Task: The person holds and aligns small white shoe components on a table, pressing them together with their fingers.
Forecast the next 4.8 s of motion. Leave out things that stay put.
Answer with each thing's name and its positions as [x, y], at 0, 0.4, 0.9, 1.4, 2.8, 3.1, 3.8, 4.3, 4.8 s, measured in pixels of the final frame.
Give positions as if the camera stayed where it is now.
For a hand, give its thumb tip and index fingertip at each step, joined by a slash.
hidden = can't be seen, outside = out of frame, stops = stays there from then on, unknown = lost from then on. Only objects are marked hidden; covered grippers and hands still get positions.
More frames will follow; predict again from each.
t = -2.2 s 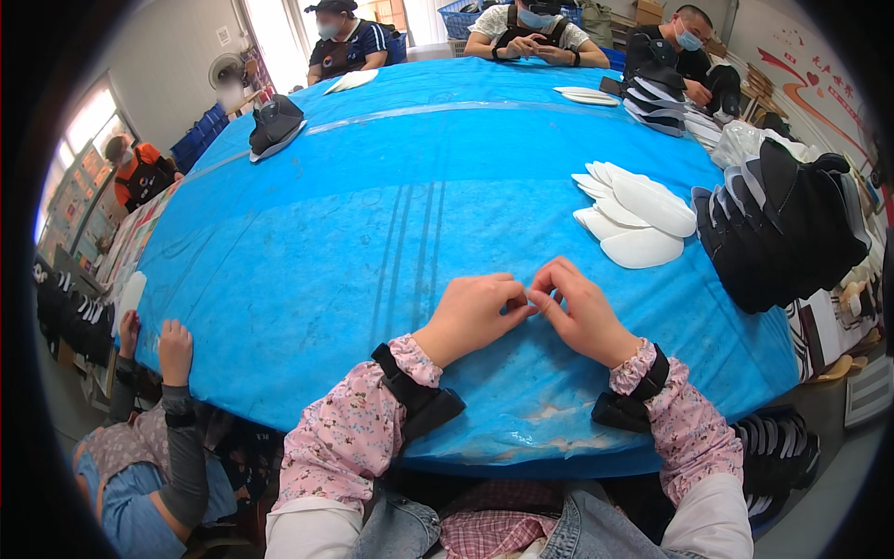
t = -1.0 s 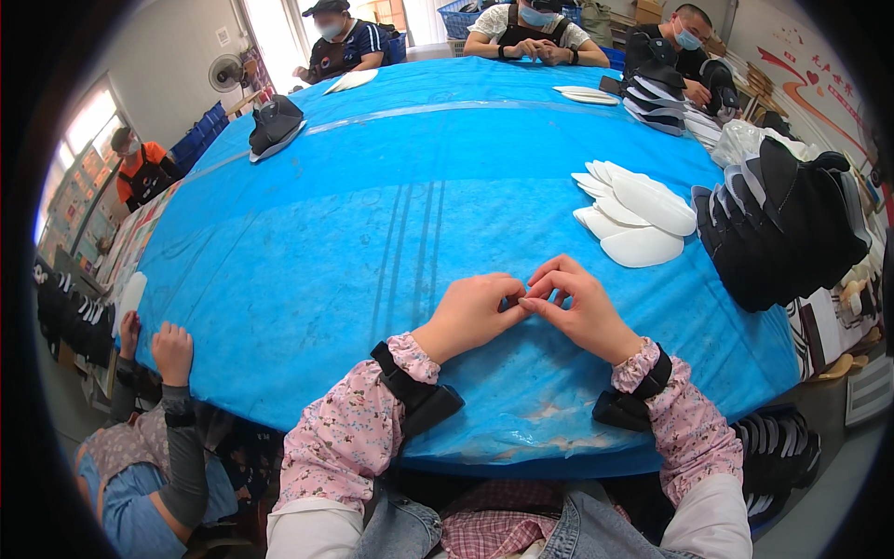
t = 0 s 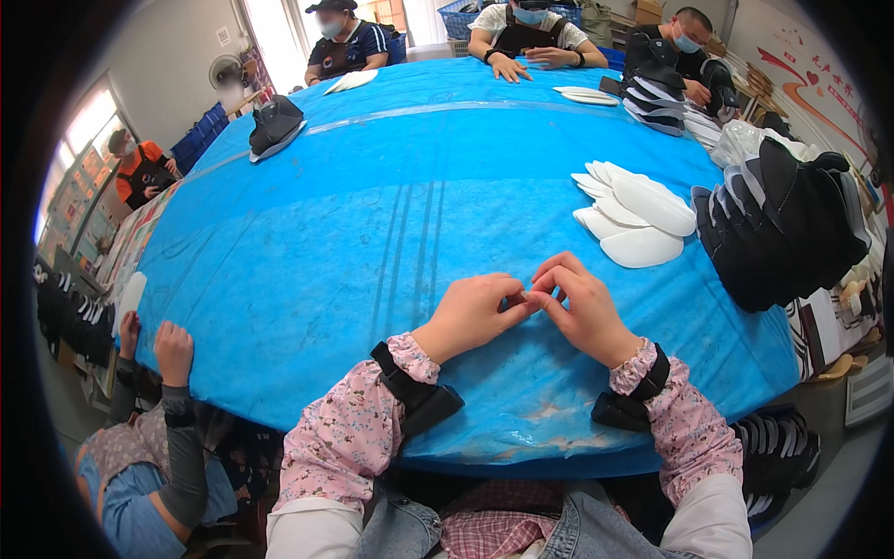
right hand: [536, 297]/[541, 292] [536, 291]/[543, 288] [545, 287]/[548, 288] [529, 300]/[529, 293] [526, 312]/[526, 305] [524, 319]/[529, 314] [526, 314]/[532, 310] [530, 301]/[538, 297] [523, 317]/[519, 310]

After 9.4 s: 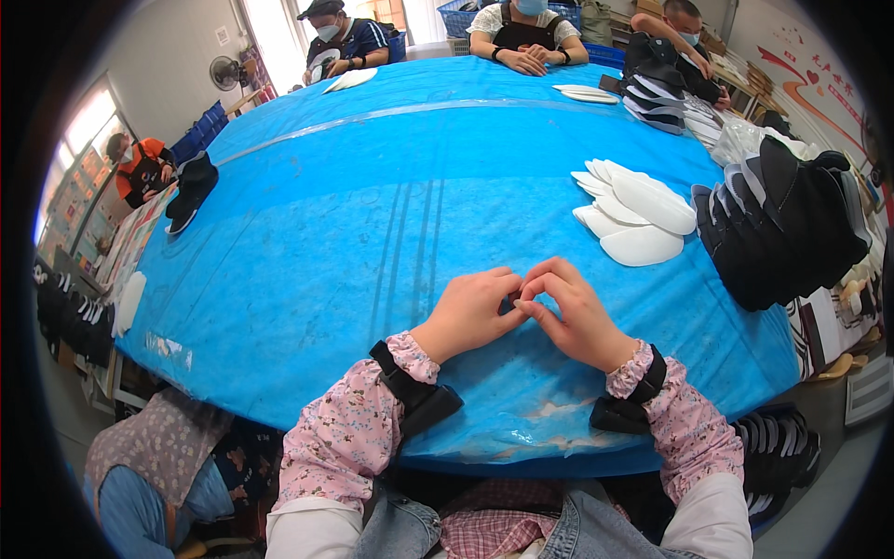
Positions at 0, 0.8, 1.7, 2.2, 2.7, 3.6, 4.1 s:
left hand: [531, 312]/[512, 302] [520, 308]/[514, 299] [516, 304]/[515, 275] [501, 357]/[490, 322] [593, 456]/[595, 434] [542, 505]/[526, 489] [544, 515]/[534, 499]
right hand: [524, 307]/[532, 303] [523, 316]/[518, 308] [512, 309]/[508, 294] [519, 347]/[524, 319] [524, 371]/[524, 353] [465, 495]/[443, 451] [476, 490]/[460, 454]

